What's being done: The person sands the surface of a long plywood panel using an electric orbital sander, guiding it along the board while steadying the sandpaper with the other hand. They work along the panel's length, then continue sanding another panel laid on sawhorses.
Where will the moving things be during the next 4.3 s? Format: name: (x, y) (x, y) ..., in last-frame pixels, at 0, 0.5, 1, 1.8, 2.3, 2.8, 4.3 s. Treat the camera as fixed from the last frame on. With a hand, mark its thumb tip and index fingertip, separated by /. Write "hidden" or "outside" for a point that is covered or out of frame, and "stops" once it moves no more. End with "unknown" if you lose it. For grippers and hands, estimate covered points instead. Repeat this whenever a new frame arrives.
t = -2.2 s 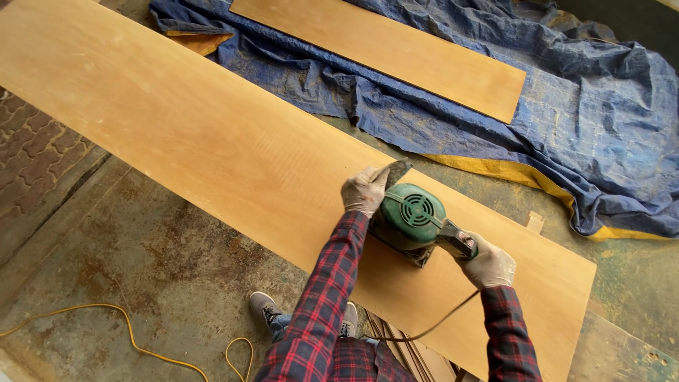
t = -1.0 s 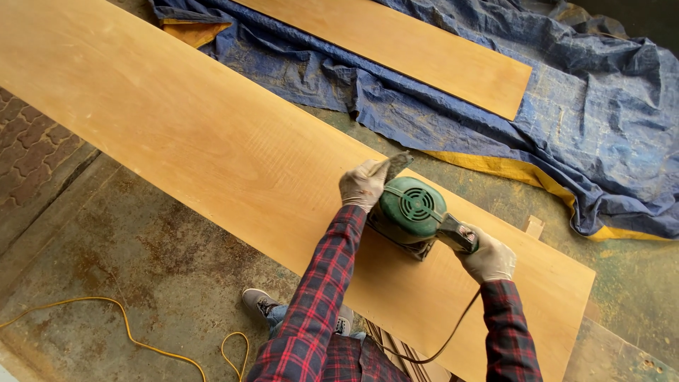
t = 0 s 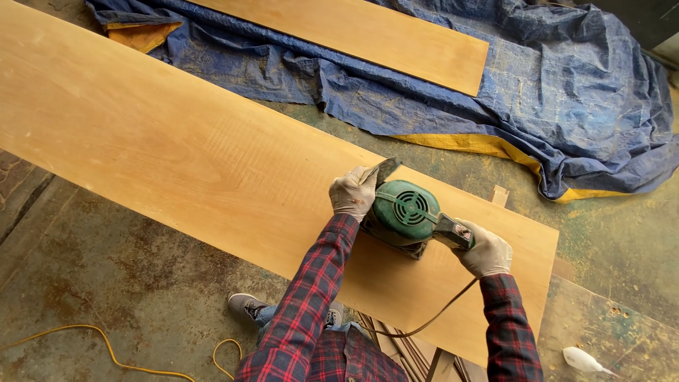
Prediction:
green electric orbital sander: (406, 213) (449, 231) (482, 254) (470, 255) (420, 230) (364, 211) (436, 243)
worn piece of sandpaper: (383, 170) (425, 188) (454, 212) (443, 212) (390, 189) (336, 167) (418, 200)
left hand: (377, 169)/(371, 171) (421, 188)/(412, 191) (449, 216)/(441, 219) (439, 215)/(429, 217) (386, 191)/(377, 196) (327, 169)/(322, 170) (410, 201)/(404, 203)
right hand: (451, 243)/(457, 220) (489, 264)/(499, 241) (518, 285)/(528, 262) (507, 286)/(519, 264) (465, 258)/(473, 234) (411, 238)/(418, 214) (482, 274)/(489, 251)

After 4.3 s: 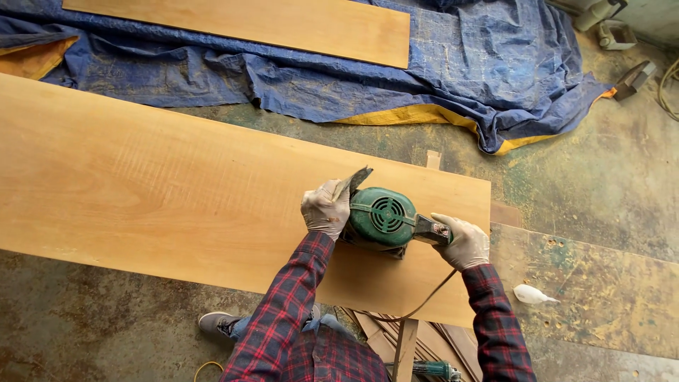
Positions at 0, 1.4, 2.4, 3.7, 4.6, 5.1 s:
green electric orbital sander: (383, 219) (492, 250) (465, 223) (394, 203) (502, 258) (490, 256)
worn piece of sandpaper: (355, 180) (467, 217) (434, 192) (363, 173) (475, 229) (463, 226)
left hand: (347, 183)/(342, 186) (464, 219)/(455, 221) (431, 192)/(423, 197) (358, 176)/(351, 174) (467, 232)/(458, 232) (459, 230)/(448, 231)
right hand: (433, 238)/(434, 215) (528, 265)/(534, 243) (501, 241)/(507, 216) (443, 215)/(447, 191) (535, 277)/(539, 250) (523, 273)/(529, 246)

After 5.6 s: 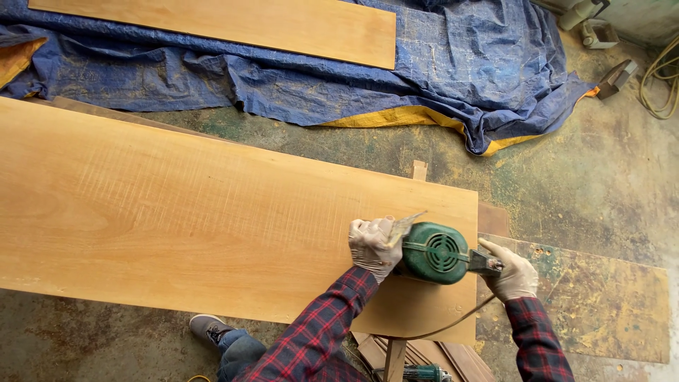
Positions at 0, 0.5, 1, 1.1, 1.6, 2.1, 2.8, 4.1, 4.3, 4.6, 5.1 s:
green electric orbital sander: (436, 254) (405, 241) (466, 248) (474, 250) (484, 250) (418, 228) (346, 212) (278, 201) (283, 196) (277, 185) (270, 179)
worn piece of sandpaper: (404, 225) (372, 214) (437, 221) (444, 223) (449, 226) (388, 198) (317, 176) (252, 155) (257, 152) (251, 140) (243, 131)
left hand: (399, 228)/(393, 226) (369, 215)/(362, 214) (431, 223)/(422, 226) (437, 225)/(429, 228) (445, 228)/(440, 228) (382, 199)/(374, 210) (312, 180)/(312, 179) (242, 153)/(241, 153) (246, 152)/(246, 148) (240, 140)/(238, 141) (232, 132)/(229, 131)
right hand: (475, 262)/(481, 240) (451, 250)/(456, 228) (502, 263)/(509, 239) (508, 265)/(514, 241) (519, 265)/(524, 239) (460, 235)/(468, 208) (389, 233)/(398, 217) (333, 224)/(337, 210) (334, 218)/(339, 206) (328, 209)/(334, 196) (322, 205)/(329, 194)

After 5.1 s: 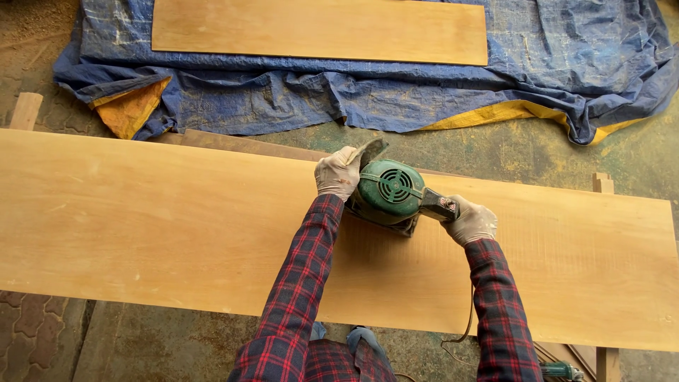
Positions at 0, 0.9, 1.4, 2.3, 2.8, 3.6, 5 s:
green electric orbital sander: (392, 192) (370, 232) (425, 247) (408, 242) (457, 251) (485, 253) (436, 220)
worn piece of sandpaper: (370, 151) (348, 192) (399, 209) (384, 204) (424, 219) (454, 223) (410, 184)
left hand: (361, 152)/(356, 152) (338, 193)/(335, 194) (390, 213)/(386, 216) (375, 207)/(371, 211) (418, 222)/(414, 227) (449, 225)/(440, 232) (402, 189)/(398, 188)
right hand: (439, 213)/(445, 202) (424, 249)/(428, 235) (473, 262)/(475, 243) (461, 255)/(462, 238) (500, 262)/(501, 241) (524, 267)/(529, 245) (483, 235)/(486, 217)

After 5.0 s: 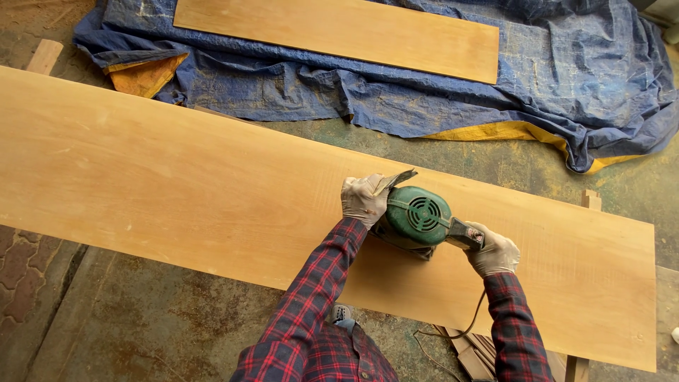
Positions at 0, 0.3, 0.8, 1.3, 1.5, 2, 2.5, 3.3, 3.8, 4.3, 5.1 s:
green electric orbital sander: (418, 219) (426, 212) (410, 227) (408, 223) (422, 222) (445, 226) (480, 253) (458, 259) (392, 223) (334, 213) (409, 240)
worn piece of sandpaper: (397, 179) (405, 174) (391, 187) (389, 185) (403, 183) (429, 186) (469, 210) (448, 215) (387, 174) (344, 161) (426, 190)
left hand: (388, 183)/(384, 182) (398, 177)/(393, 178) (380, 190)/(376, 190) (378, 188)/(374, 186) (393, 185)/(388, 183) (417, 188)/(413, 188) (462, 211)/(455, 213) (442, 216)/(436, 212) (382, 173)/(376, 171) (336, 157)/(334, 153) (421, 185)/(418, 182)
right hand: (462, 241)/(467, 224) (466, 233)/(475, 220) (454, 249)/(461, 237) (453, 245)/(461, 234) (466, 243)/(475, 234) (488, 249)/(499, 245) (517, 281)/(531, 282) (494, 294)/(507, 298) (426, 264)/(440, 268) (346, 268)/(370, 267) (422, 297)/(438, 298)

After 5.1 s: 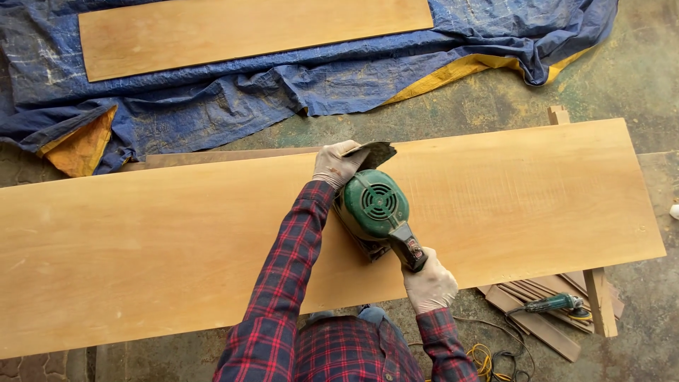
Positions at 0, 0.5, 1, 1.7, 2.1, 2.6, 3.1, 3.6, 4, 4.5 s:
green electric orbital sander: (376, 208) (406, 206) (435, 179) (359, 167) (303, 168) (198, 181) (192, 181) (249, 177) (302, 168) (377, 165)
worn piece of sandpaper: (375, 154) (393, 156) (391, 154) (304, 147) (241, 147) (132, 154) (130, 152) (194, 148) (248, 140) (328, 146)
left hand: (368, 151)/(365, 149) (389, 154)/(381, 154) (390, 159)/(385, 162) (302, 153)/(296, 155) (239, 149)/(234, 156) (123, 157)/(125, 166) (121, 156)/(119, 159) (186, 153)/(183, 157) (246, 144)/(240, 148) (327, 147)/(321, 158)
right hand: (407, 256)/(422, 252) (448, 244)/(459, 238) (473, 186)/(477, 179) (408, 173)/(417, 158) (359, 173)/(364, 153) (266, 180)/(266, 162) (262, 181)/(265, 166) (309, 177)/(310, 160) (356, 173)/(359, 154) (421, 172)/(423, 152)

